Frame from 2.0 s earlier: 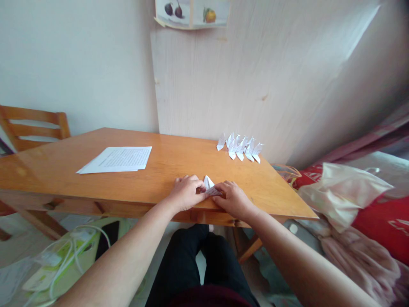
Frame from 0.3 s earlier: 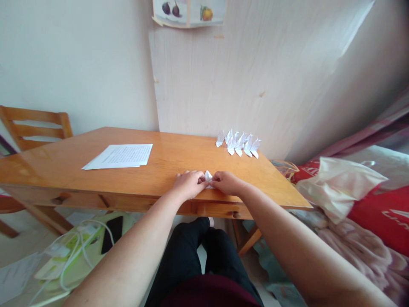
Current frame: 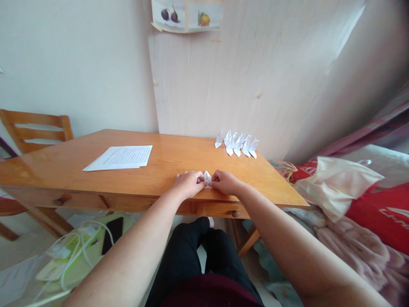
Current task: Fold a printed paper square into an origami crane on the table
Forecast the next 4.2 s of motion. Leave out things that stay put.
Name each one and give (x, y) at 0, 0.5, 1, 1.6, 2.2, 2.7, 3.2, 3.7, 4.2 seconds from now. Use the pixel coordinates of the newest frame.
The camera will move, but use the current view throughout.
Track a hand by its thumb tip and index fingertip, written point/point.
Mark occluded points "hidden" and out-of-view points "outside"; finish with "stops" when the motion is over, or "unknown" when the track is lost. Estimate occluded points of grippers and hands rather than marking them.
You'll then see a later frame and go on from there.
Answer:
left hand: (206, 183)/(202, 182) (207, 184)/(202, 182) (206, 183)/(202, 182) (206, 184)/(202, 182) (206, 184)/(203, 183) (203, 183)/(203, 183) (204, 184)/(204, 183) (202, 186)/(205, 185) (197, 186)/(205, 184)
right hand: (211, 185)/(213, 183) (207, 187)/(214, 186) (215, 189)/(218, 186) (223, 189)/(220, 189) (209, 194)/(212, 196) (207, 196)/(210, 194) (202, 194)/(202, 190) (202, 199)/(203, 193) (200, 202)/(201, 192)

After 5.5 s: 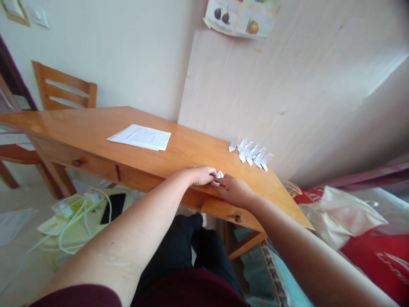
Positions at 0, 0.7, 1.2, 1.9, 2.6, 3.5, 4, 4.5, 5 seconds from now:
white printed origami paper: (219, 177) (221, 178) (222, 180) (221, 181) (221, 181) (219, 180) (225, 170) (221, 167) (225, 177)
left hand: (215, 181)/(216, 182) (218, 186)/(217, 184) (215, 185)/(219, 185) (214, 185)/(217, 184) (212, 185)/(217, 186) (208, 180)/(213, 179) (218, 179)/(215, 163) (217, 171)/(218, 164) (217, 182)/(227, 179)
right hand: (220, 188)/(215, 186) (218, 187)/(220, 185) (220, 187)/(224, 186) (227, 191)/(233, 189) (231, 194)/(234, 191) (221, 184)/(224, 182) (228, 171)/(229, 174) (230, 167)/(223, 175) (238, 166)/(230, 173)

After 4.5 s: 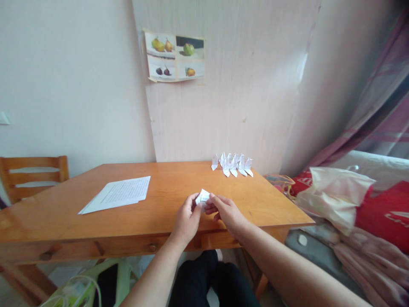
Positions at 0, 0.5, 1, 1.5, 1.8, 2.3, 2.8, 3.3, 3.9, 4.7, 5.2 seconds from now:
white printed origami paper: (203, 198) (211, 205) stops
left hand: (201, 203)/(201, 195) (205, 214)/(213, 207) (206, 219)/(213, 211) (203, 219)/(207, 216) (204, 216)/(206, 219) (204, 215)/(203, 216) (205, 210)/(201, 217) (206, 211)/(202, 214) (205, 211)/(208, 206) (208, 210)/(213, 210) (209, 211)/(213, 210)
right hand: (211, 195)/(208, 205) (220, 189)/(215, 199) (223, 217)/(217, 212) (218, 219)/(220, 220) (216, 219)/(219, 218) (216, 211)/(219, 215) (217, 211)/(220, 213) (218, 211)/(220, 213) (217, 213)/(218, 212) (214, 215)/(223, 211) (222, 217)/(227, 213)

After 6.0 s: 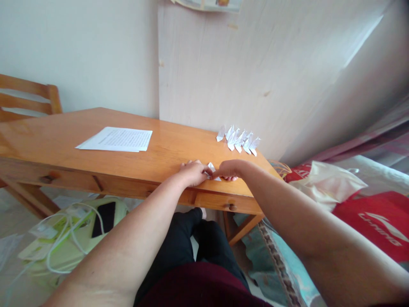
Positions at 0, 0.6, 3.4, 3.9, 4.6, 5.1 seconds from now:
left hand: (209, 175)/(211, 175) (208, 175)/(211, 175) (198, 179)/(206, 180) (200, 178)/(207, 178) stops
right hand: (211, 181)/(223, 179) (225, 182)/(225, 181) (202, 179)/(211, 182) unknown

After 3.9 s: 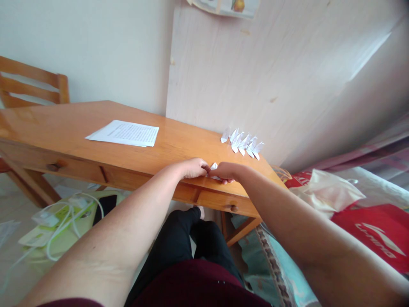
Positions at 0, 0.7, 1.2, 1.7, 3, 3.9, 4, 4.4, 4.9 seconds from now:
left hand: (205, 176)/(211, 177) (205, 176)/(210, 176) (206, 175)/(210, 175) (205, 175)/(209, 174) (195, 183)/(199, 179) (191, 194)/(200, 180) (190, 194)/(201, 180) (191, 193)/(200, 180) (194, 179)/(196, 174)

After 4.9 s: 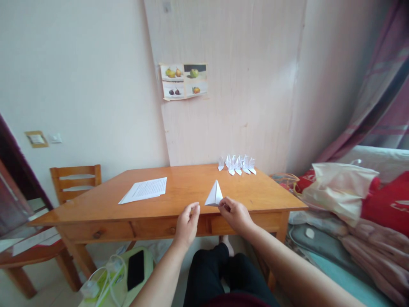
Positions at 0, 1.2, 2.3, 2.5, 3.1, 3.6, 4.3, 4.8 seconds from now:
white printed origami paper: (215, 195) (211, 206) (215, 206) (212, 207) (209, 219) (209, 211) (216, 195) (218, 186)
left hand: (199, 208)/(201, 204) (207, 211)/(206, 201) (203, 209)/(204, 203) (200, 206)/(202, 202) (204, 208)/(205, 204) (197, 204)/(198, 199) (209, 191)/(205, 182) (216, 186)/(218, 186)
right hand: (222, 208)/(220, 208) (217, 202)/(216, 199) (223, 199)/(220, 195) (222, 203)/(219, 193) (215, 208)/(218, 214) (217, 203)/(215, 210) (222, 197)/(222, 198) (221, 189)/(222, 177)

